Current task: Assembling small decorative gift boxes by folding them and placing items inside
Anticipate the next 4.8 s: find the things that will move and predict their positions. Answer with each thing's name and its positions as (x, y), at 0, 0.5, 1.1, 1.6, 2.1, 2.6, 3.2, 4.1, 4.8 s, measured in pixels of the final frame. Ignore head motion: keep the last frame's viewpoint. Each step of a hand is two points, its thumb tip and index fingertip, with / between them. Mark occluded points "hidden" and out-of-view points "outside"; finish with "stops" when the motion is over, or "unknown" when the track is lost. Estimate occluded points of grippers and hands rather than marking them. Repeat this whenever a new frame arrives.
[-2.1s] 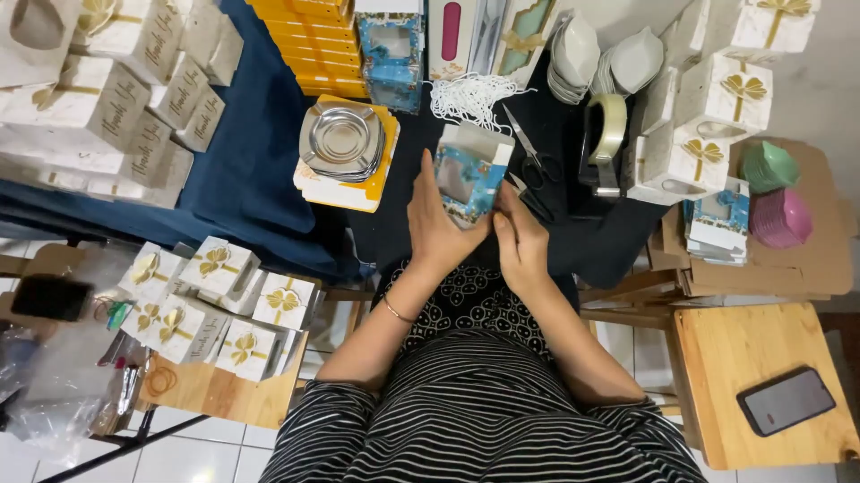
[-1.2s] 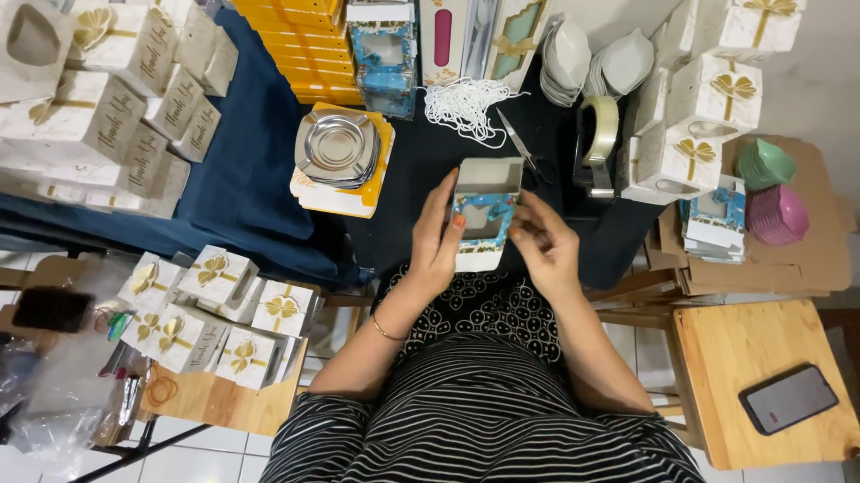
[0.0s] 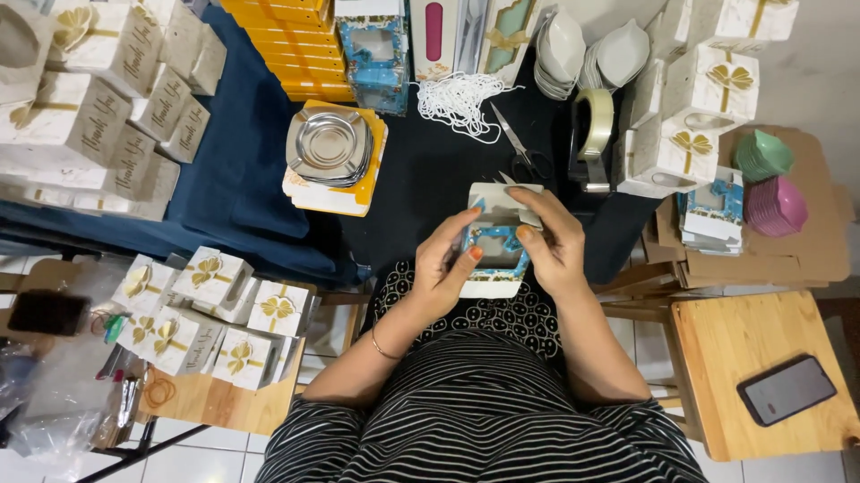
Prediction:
blue window gift box: (497, 243) (498, 259) (487, 259) (483, 260) (485, 259) (479, 251) (490, 257) (490, 261) (488, 253)
left hand: (483, 249)/(479, 212) (473, 246)/(479, 233) (463, 242)/(475, 232) (466, 257)/(474, 249) (474, 271)/(485, 244) (468, 241)/(477, 223) (502, 281)/(486, 212) (511, 283)/(487, 214) (508, 280)/(479, 205)
right hand: (520, 222)/(510, 185) (510, 231)/(502, 204) (518, 231)/(525, 187) (525, 267)/(510, 255) (504, 260)/(502, 241) (492, 250)/(490, 234) (497, 242)/(498, 224) (500, 235)/(503, 225) (503, 246)/(496, 225)

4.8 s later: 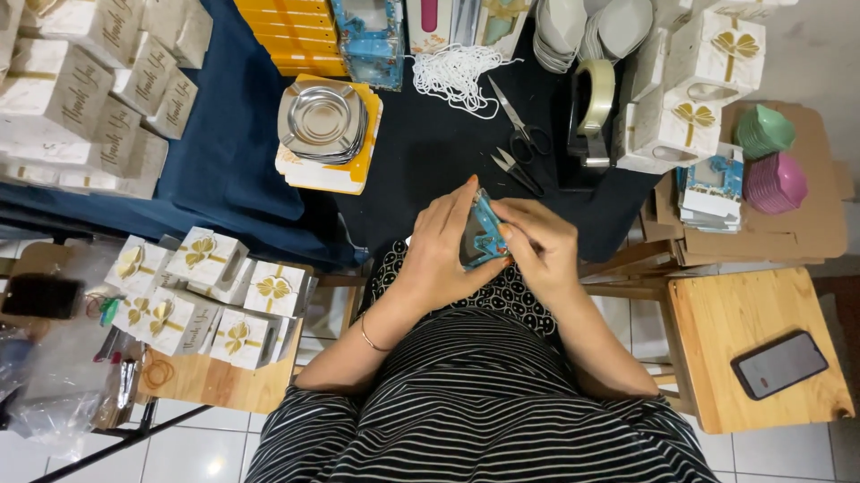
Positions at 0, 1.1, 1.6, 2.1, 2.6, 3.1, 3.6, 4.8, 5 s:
blue window gift box: (484, 231) (487, 226) (470, 148) (465, 151) (463, 143) (468, 142) (443, 150) stops
white leaf-shaped dish: (562, 19) (562, 19) (562, 19) (562, 19) (562, 19) (566, 16) (564, 15) (468, 234) (446, 225)
left hand: (504, 258)/(475, 181) (486, 239)/(482, 183) (464, 170)/(452, 147) (471, 171)/(461, 147) (466, 167)/(457, 129) (467, 163)/(458, 127) (435, 184)/(429, 127) (428, 210)/(472, 184) (422, 207)/(456, 173)
right hand: (499, 223)/(492, 202) (500, 213)/(481, 202) (509, 199)/(502, 193) (555, 241)/(546, 232) (589, 118)/(584, 109) outside outside (515, 177)/(512, 167) (515, 160)/(512, 153)

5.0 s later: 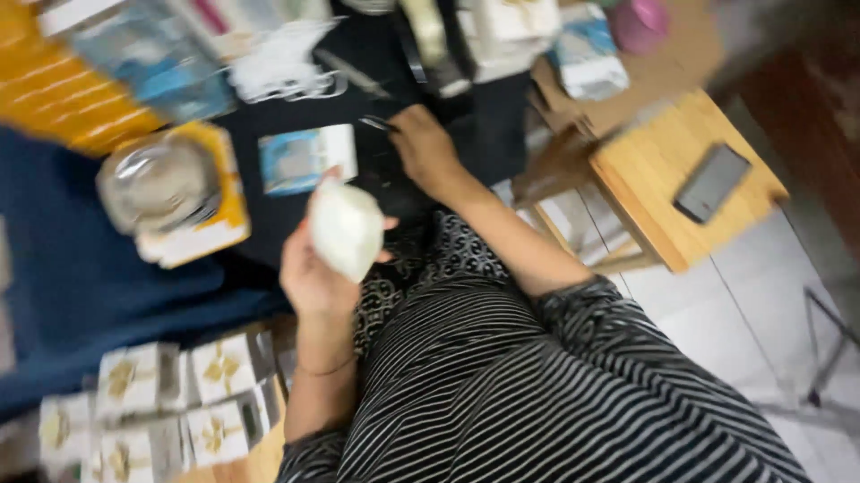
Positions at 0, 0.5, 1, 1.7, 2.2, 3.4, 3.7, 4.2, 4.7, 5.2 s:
white leaf-shaped dish: (345, 228) (334, 221) (338, 211) (328, 207) (342, 213) (382, 237) (389, 244) (389, 247) (387, 249) (392, 290)
black thread snips: (384, 126) (398, 118) (393, 122) (394, 166) (379, 177) (380, 216) (391, 226) (388, 232) (384, 233) (391, 212)
left hand: (303, 227)/(327, 174) (314, 213)/(345, 171) (350, 198)/(318, 176) (328, 195)/(306, 175) (341, 201)/(332, 195) (393, 233)/(383, 238) (399, 245)/(388, 248) (401, 249)/(391, 254) (397, 248)/(385, 257) (384, 277)/(400, 265)
right hand: (390, 129)/(384, 123) (403, 129)/(395, 110) (398, 129)/(384, 113) (389, 177)/(376, 144) (388, 192)/(373, 160) (394, 210)/(367, 204) (400, 219)/(377, 216) (401, 226)/(375, 219) (396, 226)/(373, 218) (400, 213)/(379, 206)

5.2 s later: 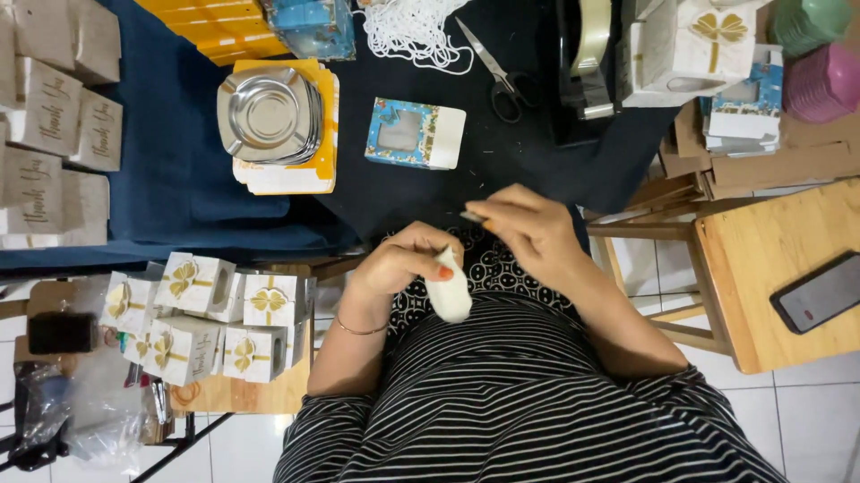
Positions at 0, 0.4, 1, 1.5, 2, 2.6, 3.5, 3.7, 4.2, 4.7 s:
white leaf-shaped dish: (447, 286) (462, 229) (459, 230) (469, 263) (470, 265) (364, 200) (366, 181) (380, 176) (487, 183) (519, 168)
black thread snips: (480, 219) (493, 202) (489, 223) (481, 236) (525, 219) (500, 152) (488, 139) (479, 148) stops
left hand: (447, 275)/(466, 267) (463, 235)/(456, 226) (488, 244)/(468, 239) (474, 257)/(475, 255) (474, 275)/(467, 272) (368, 216)/(363, 216) (385, 215)/(378, 220) (397, 213)/(398, 214) (402, 195)/(391, 138) (401, 183)/(375, 100)
right hand: (487, 220)/(469, 208) (499, 202)/(483, 179) (463, 224)/(464, 210) (480, 228)/(467, 226) (494, 220)/(488, 183) (499, 158)/(498, 137) (486, 150)/(489, 121) (473, 176)/(459, 152) (503, 163)/(487, 142) (544, 156)/(552, 145)

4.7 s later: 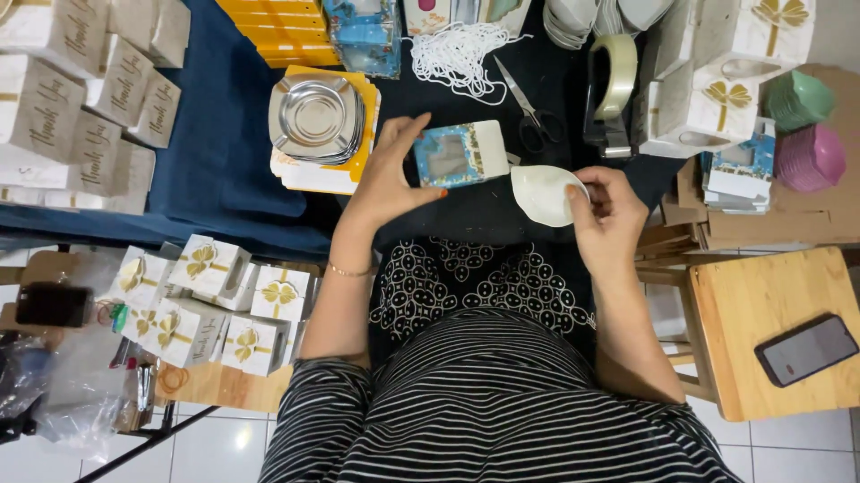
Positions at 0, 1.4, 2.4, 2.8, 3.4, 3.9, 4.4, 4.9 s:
blue window gift box: (460, 154) (454, 200) (461, 230) (496, 246) (498, 242) (500, 244) (504, 250) (516, 253)
white leaf-shaped dish: (548, 195) (503, 328) (590, 272) (542, 260) (565, 255) (570, 259) (569, 256) (513, 260)
left hand: (440, 194)/(430, 117) (436, 257)/(400, 161) (430, 279)/(418, 176) (464, 292)/(438, 189) (466, 293)/(435, 190) (467, 291)/(442, 198) (471, 298)/(454, 199) (477, 298)/(459, 194)
right hand: (573, 187)/(582, 177) (494, 348)/(501, 273) (625, 245)/(626, 235) (585, 223)/(564, 209) (639, 275)/(607, 211) (618, 263)/(624, 241) (628, 240)/(625, 229) (592, 248)/(577, 256)

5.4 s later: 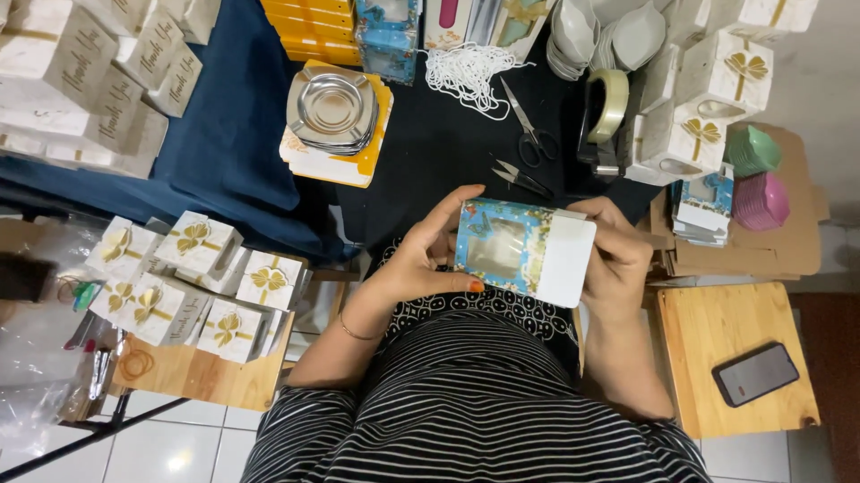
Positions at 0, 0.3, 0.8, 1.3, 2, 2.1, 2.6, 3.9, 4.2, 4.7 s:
blue window gift box: (523, 251) (527, 261) (511, 226) (497, 188) (479, 184) (477, 185) (473, 187) (468, 205) stops
white leaf-shaped dish: (509, 247) (510, 255) (523, 222) (497, 185) (476, 184) (476, 184) (475, 185) (467, 204) stops
left hand: (493, 287)/(483, 170) (487, 291)/(487, 190) (466, 242)/(508, 204) (475, 195)/(492, 165) (456, 180)/(476, 165) (458, 177)/(475, 164) (454, 168)/(469, 164) (432, 190)/(473, 179) (456, 202)/(470, 179) (452, 200)/(472, 192)
right hand: (570, 227)/(558, 229) (566, 237)/(555, 215) (554, 201)/(541, 183) (523, 173)/(521, 155) (496, 164)/(511, 156) (497, 163)/(513, 154) (497, 165)/(500, 166) (484, 191)/(491, 178) (482, 188)/(489, 173) (493, 197)/(482, 186)

